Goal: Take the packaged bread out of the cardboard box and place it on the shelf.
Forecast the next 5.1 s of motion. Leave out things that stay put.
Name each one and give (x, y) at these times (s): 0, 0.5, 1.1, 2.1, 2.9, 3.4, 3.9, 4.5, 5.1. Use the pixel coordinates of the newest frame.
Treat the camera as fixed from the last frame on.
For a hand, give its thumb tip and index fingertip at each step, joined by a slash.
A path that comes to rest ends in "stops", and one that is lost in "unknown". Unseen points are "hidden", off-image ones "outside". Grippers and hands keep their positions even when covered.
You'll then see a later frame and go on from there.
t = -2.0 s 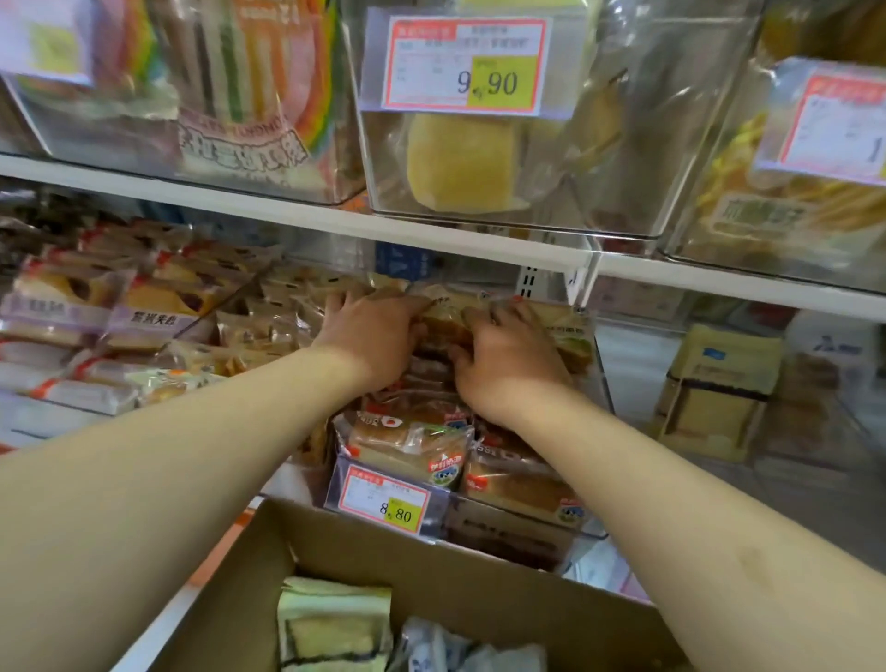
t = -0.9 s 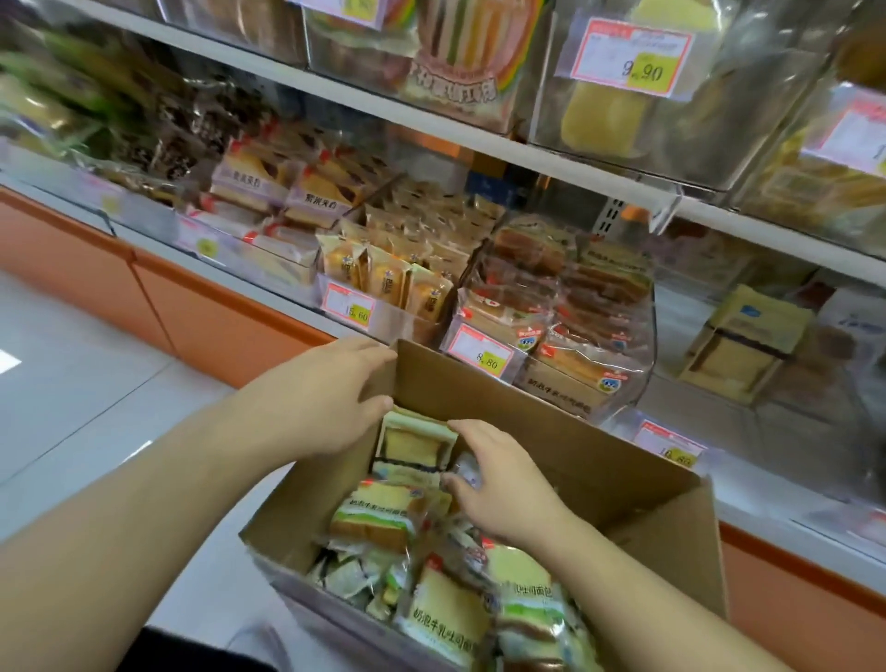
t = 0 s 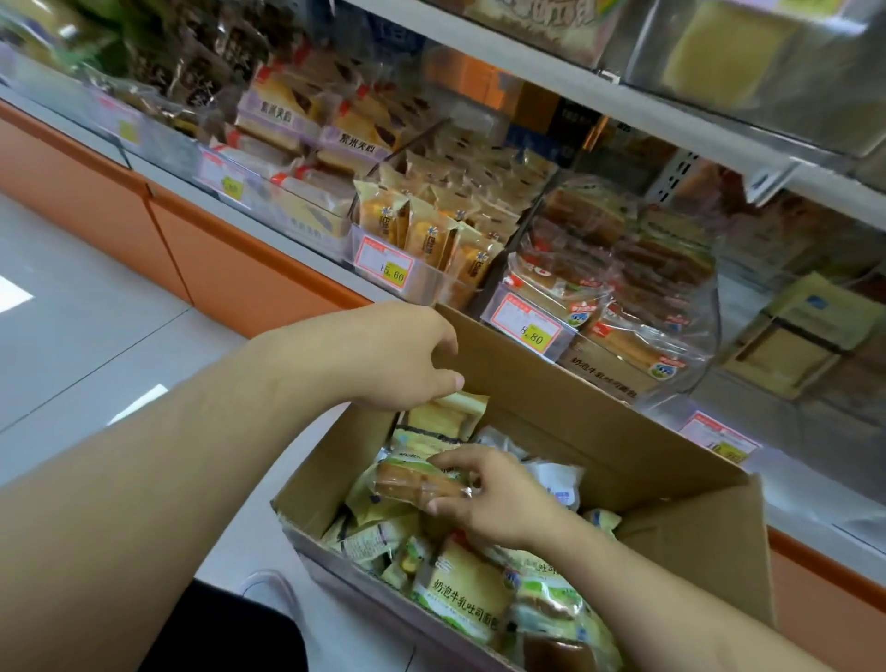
green-striped bread pack: (419, 475) (547, 367) (570, 245) stops
green-striped bread pack: (464, 589) (464, 589) (464, 589) (464, 589) (464, 589) (470, 598) (560, 480) (698, 323) (675, 284)
left hand: (468, 372)/(462, 338) (560, 373)/(539, 278) (575, 241)/(581, 196) (616, 386)/(620, 360) (559, 420)/(533, 416) (565, 436)/(533, 432) (579, 455)/(560, 401) (678, 320)/(662, 266) (658, 294)/(663, 255)
right hand: (428, 500)/(432, 454) (585, 424)/(592, 349) (585, 274)/(614, 208) (630, 444)/(624, 388) (479, 569)/(456, 500) (492, 566)/(495, 554) (593, 451)/(614, 445) (682, 412)/(754, 306) (679, 331)/(693, 299)

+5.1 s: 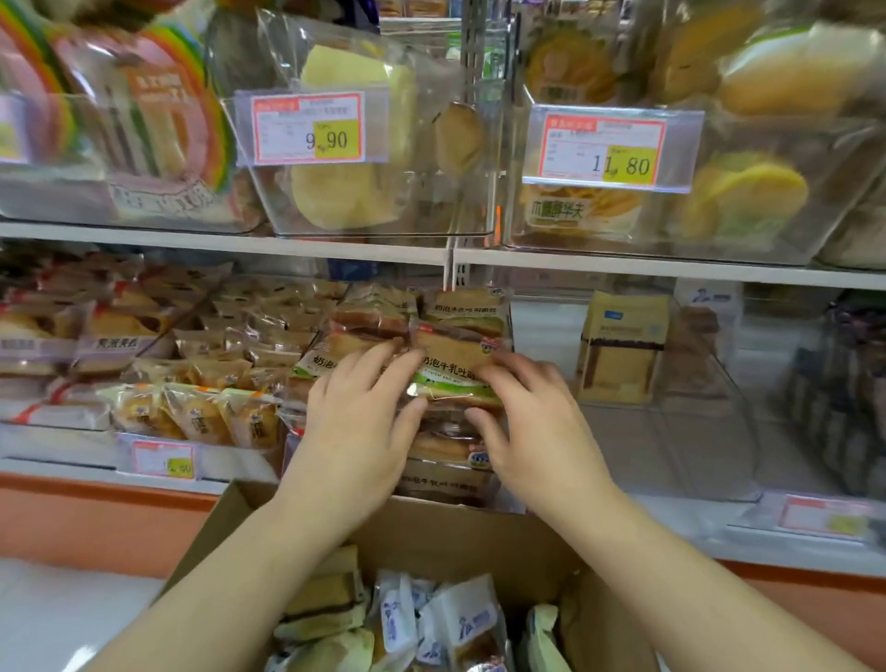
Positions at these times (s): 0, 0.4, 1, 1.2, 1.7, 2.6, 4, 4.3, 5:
green-striped bread pack: (454, 367) (456, 367) (446, 388) stops
green-striped bread pack: outside outside outside outside outside (414, 550) (382, 304) (383, 303) (376, 292)
left hand: (418, 396)/(418, 352) (422, 426)/(425, 368) (398, 591)/(409, 510) outside/(405, 604) outside/(394, 655) (380, 575)/(369, 558) (354, 308)/(366, 281) (352, 311)/(362, 273) (357, 626)/(363, 538)
right hand: (472, 413)/(476, 374) (466, 430)/(475, 365) (426, 626)/(419, 545) outside outside (504, 487)/(494, 452) (372, 325)/(392, 284) (381, 330)/(400, 266) (404, 669)/(391, 589)

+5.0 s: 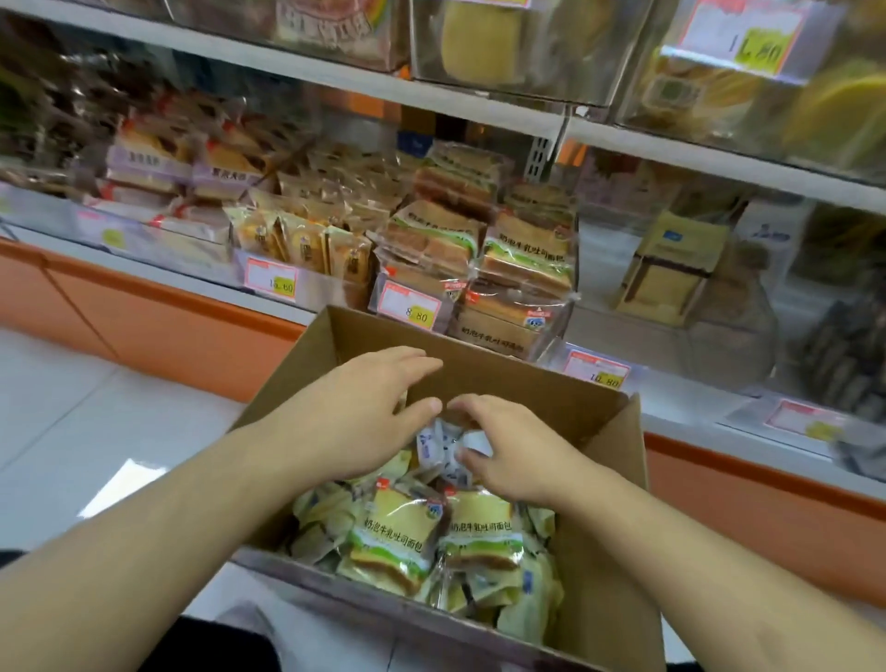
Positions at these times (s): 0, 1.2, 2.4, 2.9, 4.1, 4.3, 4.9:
green-striped bread pack: (395, 533) (405, 470) (579, 191) (547, 196) stops
green-striped bread pack: (482, 529) (482, 529) (482, 529) (482, 529) (482, 529) (465, 520) (464, 535)
left hand: (442, 396)/(444, 349) (408, 402)/(409, 351) (535, 208)/(538, 163) (525, 201)/(524, 168) (431, 428)/(436, 386) (433, 439)/(434, 399) (423, 444)/(390, 442)
right hand: (455, 451)/(448, 402) (438, 460)/(437, 438) (580, 222)/(599, 176) (543, 209)/(560, 180) (469, 493)/(458, 436) (466, 542)/(460, 485) (467, 559)/(476, 514)

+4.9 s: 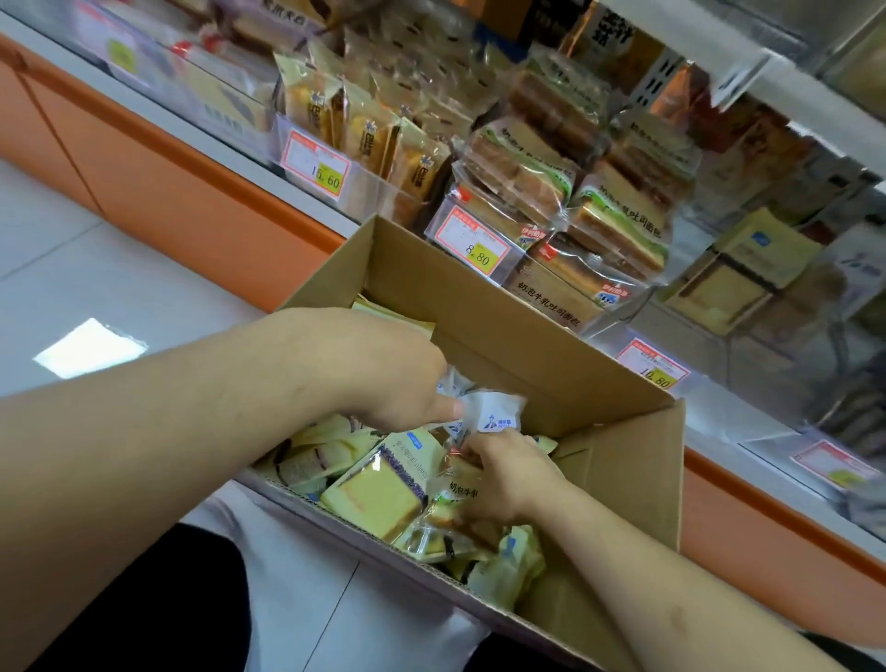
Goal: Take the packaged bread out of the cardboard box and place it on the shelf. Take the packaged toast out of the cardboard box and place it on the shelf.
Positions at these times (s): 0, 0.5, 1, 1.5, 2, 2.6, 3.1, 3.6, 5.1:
cardboard box: (464, 443) (464, 443) (464, 443) (464, 443) (464, 443) (445, 451) (531, 508) (671, 591) (643, 494)
green-striped bread pack: (461, 492) (540, 365) (578, 235) (545, 136) (534, 145) stops
pale yellow toast pack: (393, 316) (393, 316) (393, 316) (393, 316) (393, 316) (393, 316) (393, 316) (393, 316) (575, 466)
left hand: (468, 406)/(421, 390) (544, 366)/(504, 330) (554, 200)/(536, 161) (530, 131)/(526, 68) (521, 159)/(537, 64) (339, 376)/(351, 269) (410, 460)/(454, 340) (615, 560)/(644, 445) (696, 457)/(703, 414)
right hand: (462, 517)/(478, 474) (507, 406)/(535, 300) (563, 324)/(619, 228) (546, 191)/(570, 144) (570, 243)/(628, 148) (617, 533)/(642, 463) (750, 623)/(756, 533) outside (601, 468)/(583, 442)

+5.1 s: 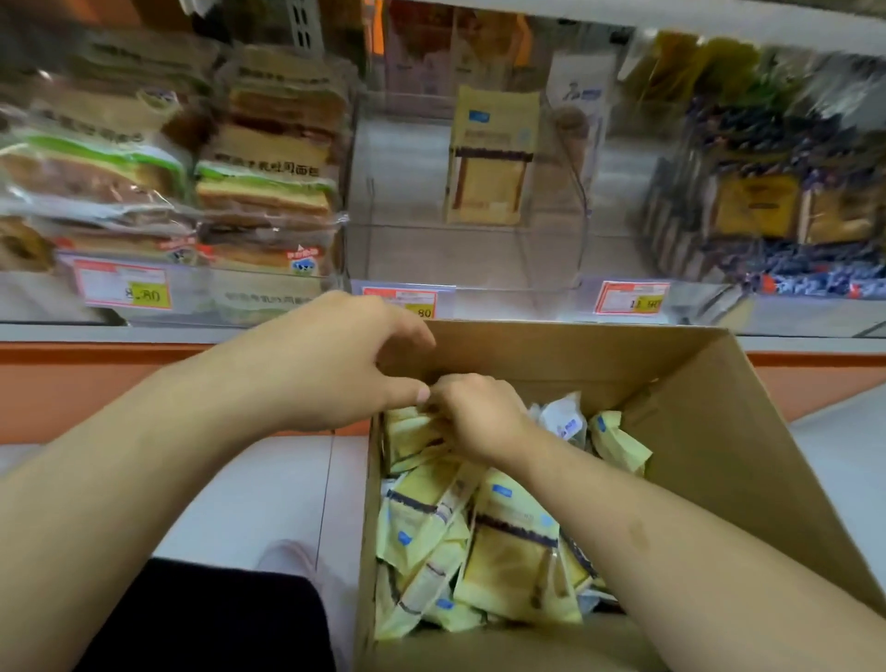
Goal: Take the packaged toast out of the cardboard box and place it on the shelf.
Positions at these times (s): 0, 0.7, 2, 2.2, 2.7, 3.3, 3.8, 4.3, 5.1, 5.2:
pale yellow toast pack: (418, 432) (552, 347) (530, 204) (505, 148) (499, 177) (499, 173) (494, 164) stops
pale yellow toast pack: (422, 510) (422, 510) (422, 510) (422, 510) (422, 510) (422, 510) (422, 510) (420, 507) (501, 366) (533, 320)
left hand: (436, 385)/(442, 332) (552, 397)/(514, 314) (524, 172)/(517, 114) (502, 124)/(491, 80) (488, 155)/(478, 135) (487, 167)/(439, 109) (497, 343)/(502, 287) (464, 363)/(471, 332) (480, 197)/(474, 262) (508, 183)/(500, 248)
right hand: (443, 420)/(418, 404) (616, 305)/(628, 302) (569, 187)/(584, 134) (571, 223)/(602, 148) (576, 257)/(601, 166) (579, 261)/(601, 170) (514, 422)/(489, 371) (469, 488)/(467, 488) (560, 322)/(568, 337) (604, 293)/(606, 312)

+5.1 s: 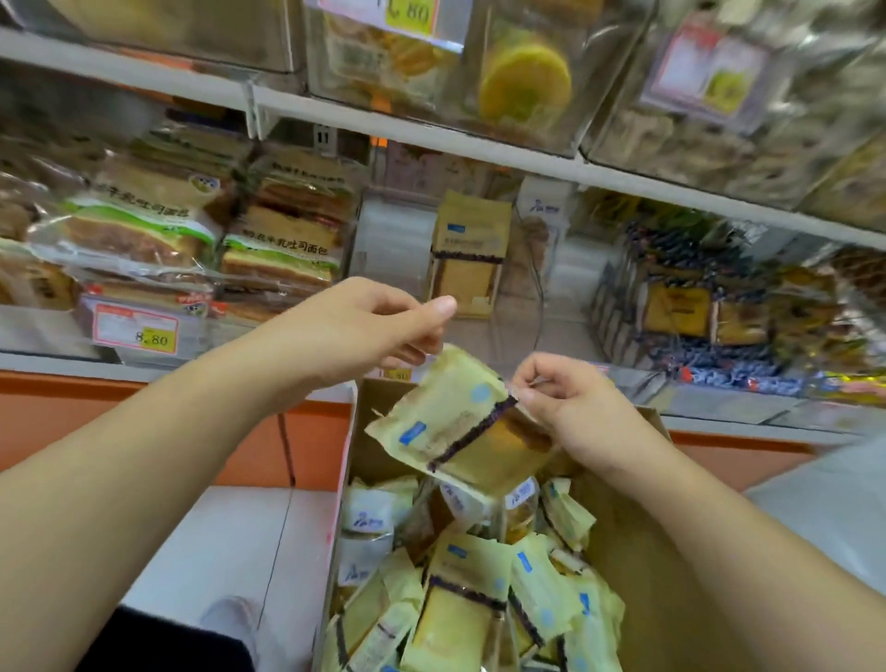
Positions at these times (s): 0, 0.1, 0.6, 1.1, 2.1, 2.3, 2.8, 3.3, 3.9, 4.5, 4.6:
pale yellow toast pack: (464, 427) (494, 390) (518, 360) (481, 252) (477, 272) stops
pale yellow toast pack: (374, 617) (374, 617) (374, 617) (374, 617) (374, 617) (374, 617) (374, 617) (372, 622) (385, 533) (540, 403) (556, 402)
left hand: (457, 296)/(448, 341) (477, 292)/(469, 332) (489, 374)/(485, 310) (459, 267)/(444, 230) (457, 279)/(433, 235) (469, 290)/(444, 228) (472, 461)/(475, 407) (460, 434)/(463, 399) (458, 404)/(457, 381) (468, 417)/(468, 401) (477, 411)/(472, 399)
right hand: (515, 393)/(520, 406) (550, 373)/(550, 388) (550, 376)/(538, 369) (547, 350)/(554, 294) (550, 363)/(557, 299) (551, 366)/(555, 304) (478, 497)/(465, 473) (421, 611)/(397, 581) (444, 511)/(422, 502) (596, 392)/(589, 367) (606, 382)/(605, 359)

